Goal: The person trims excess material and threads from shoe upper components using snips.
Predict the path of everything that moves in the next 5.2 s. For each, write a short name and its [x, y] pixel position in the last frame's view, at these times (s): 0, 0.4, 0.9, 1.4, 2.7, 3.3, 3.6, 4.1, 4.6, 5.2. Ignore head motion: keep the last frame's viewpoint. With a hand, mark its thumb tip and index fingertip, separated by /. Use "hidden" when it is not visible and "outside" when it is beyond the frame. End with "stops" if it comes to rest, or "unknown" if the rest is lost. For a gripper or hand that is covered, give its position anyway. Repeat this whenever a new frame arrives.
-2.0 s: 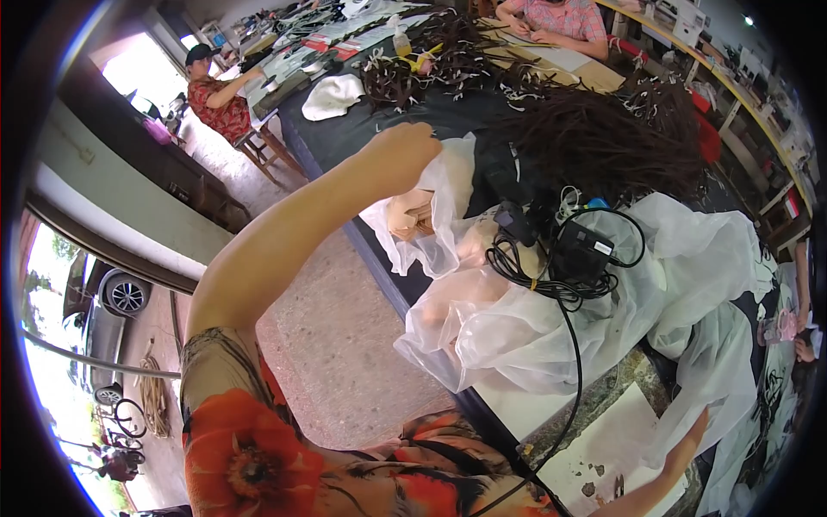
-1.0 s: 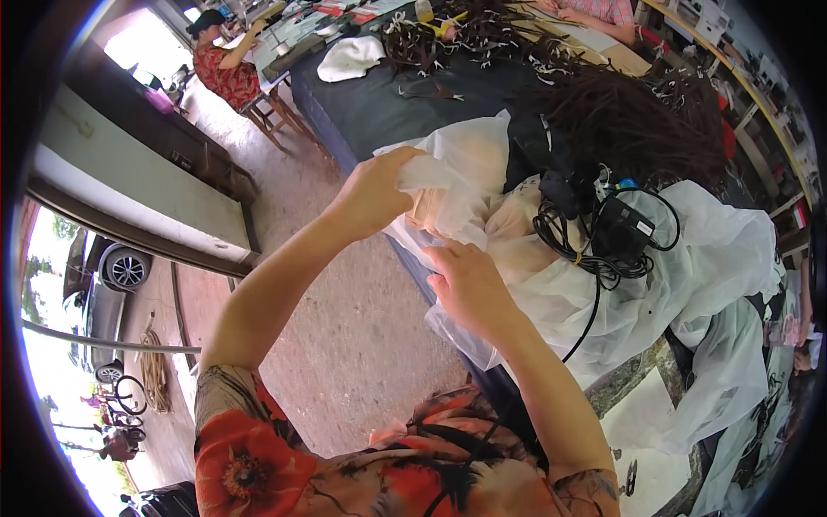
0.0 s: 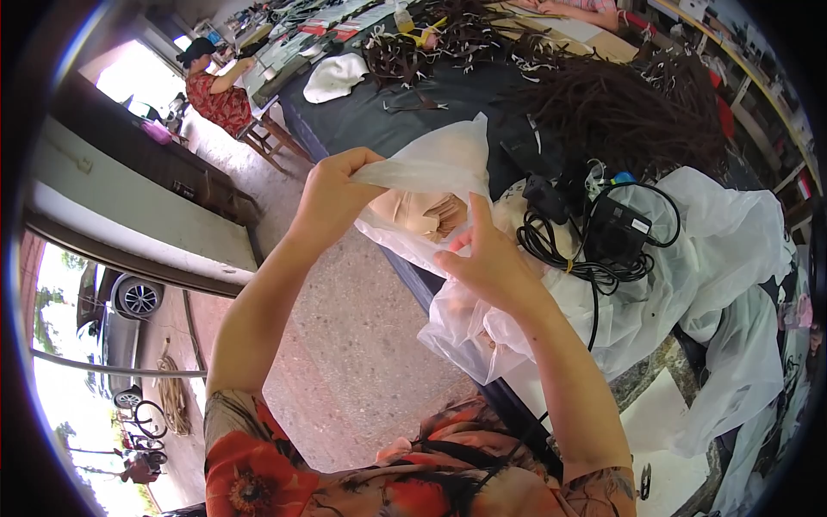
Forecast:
small white plastic bag of tan pieces: [426, 187] [437, 190] [431, 196] [432, 202] [430, 204] [430, 203] [429, 204] [429, 204] [422, 209] [420, 209]
stack of tan shoe pieces: [420, 212] [403, 222] [403, 235] [413, 244] [412, 249] [411, 250] [411, 251] [414, 253] [413, 251] [423, 241]
left hand: [386, 183]/[386, 174] [394, 199]/[394, 187] [370, 203]/[380, 188] [365, 211]/[376, 196] [371, 222]/[376, 201] [378, 219]/[385, 206] [378, 215]/[385, 204] [378, 221]/[383, 205] [394, 269]/[360, 220] [385, 272]/[385, 231]
right hand: [440, 257]/[469, 198] [425, 242]/[419, 217] [415, 231]/[421, 217] [422, 255]/[424, 220] [433, 258]/[431, 233] [434, 262]/[429, 236] [433, 263]/[431, 235] [432, 267]/[430, 227] [435, 272]/[428, 222] [440, 254]/[430, 218]

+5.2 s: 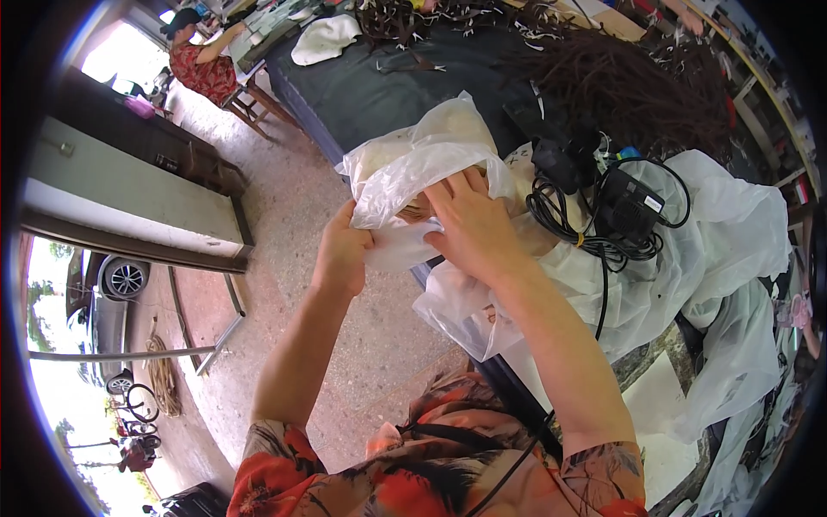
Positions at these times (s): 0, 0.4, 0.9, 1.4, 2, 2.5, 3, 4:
small white plastic bag of tan pieces: [416, 172] [426, 160] [428, 148] [434, 150] [431, 154] [437, 151] [477, 121] [509, 132]
stack of tan shoe pieces: [420, 207] [428, 192] [438, 162] [439, 161] [456, 152] [452, 155] [470, 150] [507, 140]
left hand: [377, 240]/[377, 196] [397, 224]/[395, 190] [419, 166]/[398, 143] [396, 141]/[398, 128] [418, 137]/[420, 128] [402, 131]/[405, 127] [435, 183]/[433, 140] [434, 137]/[438, 103]
right hand: [437, 221]/[428, 181] [436, 174]/[440, 148] [433, 160]/[453, 115] [455, 143]/[462, 126] [482, 121]/[481, 119] [484, 121]/[479, 118] [436, 158]/[451, 144] [633, 476]/[644, 460]

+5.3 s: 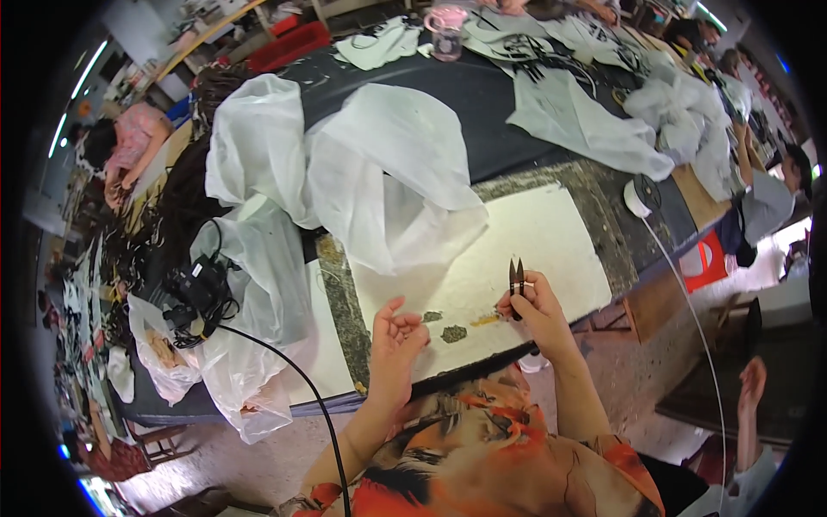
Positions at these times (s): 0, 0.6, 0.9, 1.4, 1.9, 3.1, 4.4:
black thread snips: [517, 287] [508, 114] [564, 105] [413, 191] [387, 136] hidden hidden
large translucent white plastic bag: [392, 178] [382, 165] [402, 158] [382, 174] [377, 172] [383, 173] [384, 158]
stack of black and grey shoe pieces: hidden [385, 138] [385, 138] [385, 138] [386, 156] hidden [453, 320]
left hand: [424, 332]/[406, 302] [355, 236]/[328, 206] [344, 244]/[318, 211] [376, 262]/[338, 227] [364, 259]/[307, 231] [386, 265]/[344, 233] [389, 276]/[336, 227]
right hand: [510, 295]/[510, 281] [480, 117]/[490, 119] [525, 103]/[532, 111] [416, 198]/[400, 198] [380, 155]/[374, 142] [392, 139]/[385, 119] [474, 345]/[446, 324]

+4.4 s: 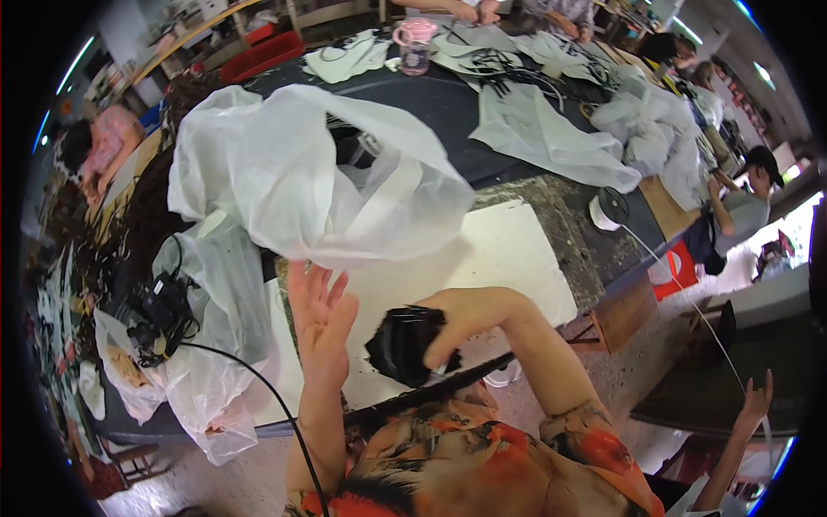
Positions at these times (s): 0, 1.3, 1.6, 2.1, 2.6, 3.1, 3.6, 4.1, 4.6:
large translucent white plastic bag: [346, 174] [350, 207] stops
stack of black and grey shoe pieces: [411, 345] [396, 373] [412, 359] [418, 361] [395, 347] [393, 344] [383, 347] [389, 347] [401, 349]
translucent plastic tie strip: hidden [374, 364] [386, 344] [408, 344] [392, 338] [396, 338] [396, 337] [402, 341] [415, 353]
left hand: [347, 298]/[295, 246] [365, 387]/[333, 357] [374, 367]/[341, 339] [403, 395]/[377, 320] [400, 378]/[358, 301] [377, 368]/[373, 345] [366, 362]/[372, 358] [400, 381]/[370, 299] [422, 379]/[399, 328]
right hand: [436, 368]/[408, 346] [400, 353]/[404, 325] [406, 380]/[411, 292] [427, 371]/[423, 304] [410, 371]/[420, 289] [411, 371]/[418, 288] [413, 374]/[429, 283] [414, 376]/[433, 284] [430, 377]/[424, 319]

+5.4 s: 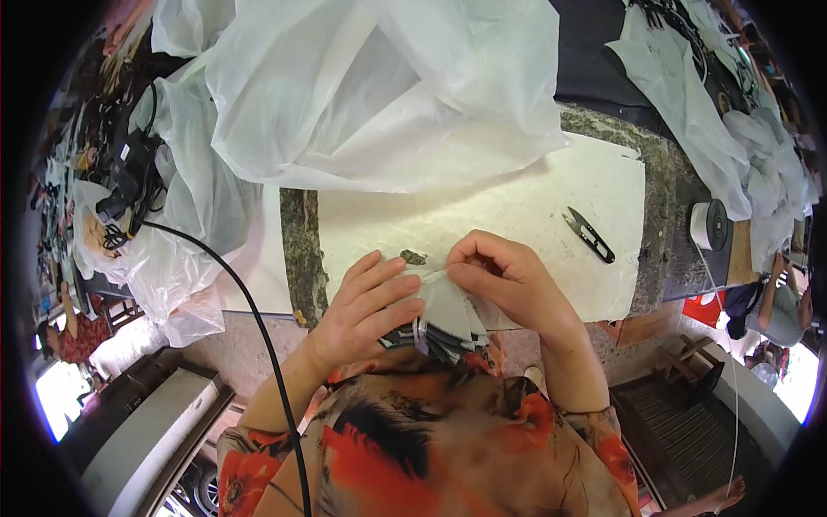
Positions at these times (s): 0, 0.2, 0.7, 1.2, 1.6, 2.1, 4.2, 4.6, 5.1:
stack of black and grey shoe pieces: [437, 318] [438, 317] [443, 309] [443, 311] [445, 281] [377, 263] [406, 244] [413, 280] [400, 276]
translucent plastic tie strip: [433, 280] [438, 276] [492, 273] [441, 309] [484, 300] [600, 108] [621, 120] stops
left hand: [405, 325]/[423, 312] [406, 332]/[422, 306] [401, 314]/[431, 291] [423, 313]/[434, 269] [419, 302]/[438, 243] [372, 313]/[374, 228] [399, 303]/[380, 188] [359, 293]/[422, 268] [363, 331]/[396, 238]
right hand: [454, 276]/[452, 272] [457, 258]/[455, 264] [610, 205]/[602, 198] [453, 314]/[442, 264] [510, 309]/[513, 294] [635, 115]/[649, 110] [438, 323]/[497, 184] [472, 367]/[491, 199] [421, 318]/[408, 249]

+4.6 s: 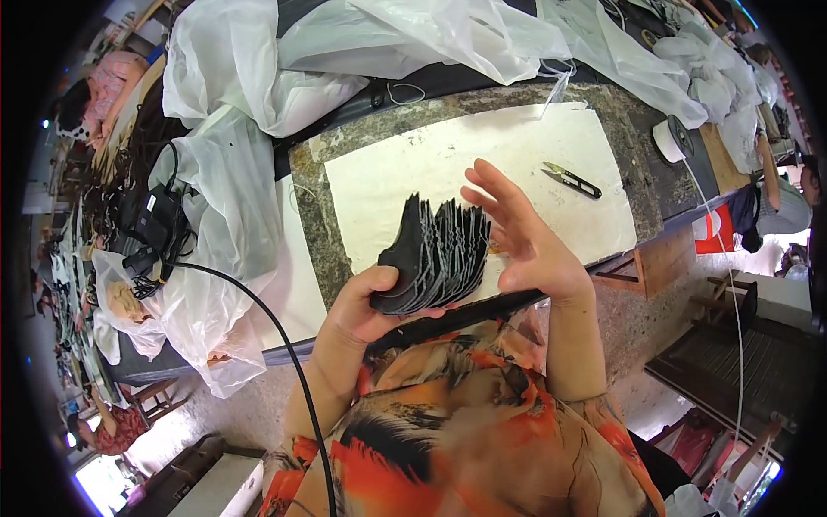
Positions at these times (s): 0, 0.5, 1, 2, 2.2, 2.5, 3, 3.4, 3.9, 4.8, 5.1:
black thread snips: [571, 180] [571, 180] [571, 180] [571, 180] [571, 180] [571, 180] [571, 180] [571, 180] [571, 180] [548, 166] [571, 182]
stack of black and grey shoe pieces: [433, 256] [421, 246] [413, 204] [390, 164] [394, 163] [391, 173] [402, 160] [398, 164] [406, 167] [409, 177] [409, 177]
smaller stack of black and grey shoe pieces: hidden hidden hidden hidden hidden hidden [455, 232] [433, 246] [437, 239] stops
left hand: [389, 274]/[439, 249] [399, 300]/[409, 227] [399, 203]/[388, 173] [393, 187]/[373, 138] [397, 196]/[368, 127] [403, 214]/[373, 134] [393, 196]/[390, 148] [388, 186]/[385, 147] [407, 205]/[396, 133] [371, 279]/[367, 262] [372, 279]/[370, 264]
right hand: [504, 286]/[475, 169] [449, 284]/[420, 208] [433, 204]/[434, 174] [411, 148]/[430, 100] [409, 162]/[410, 117] [406, 178]/[402, 135] [471, 232]/[452, 178] [452, 226]/[447, 181] [432, 147]/[433, 134] [547, 138]/[548, 139] [570, 187]/[577, 172]

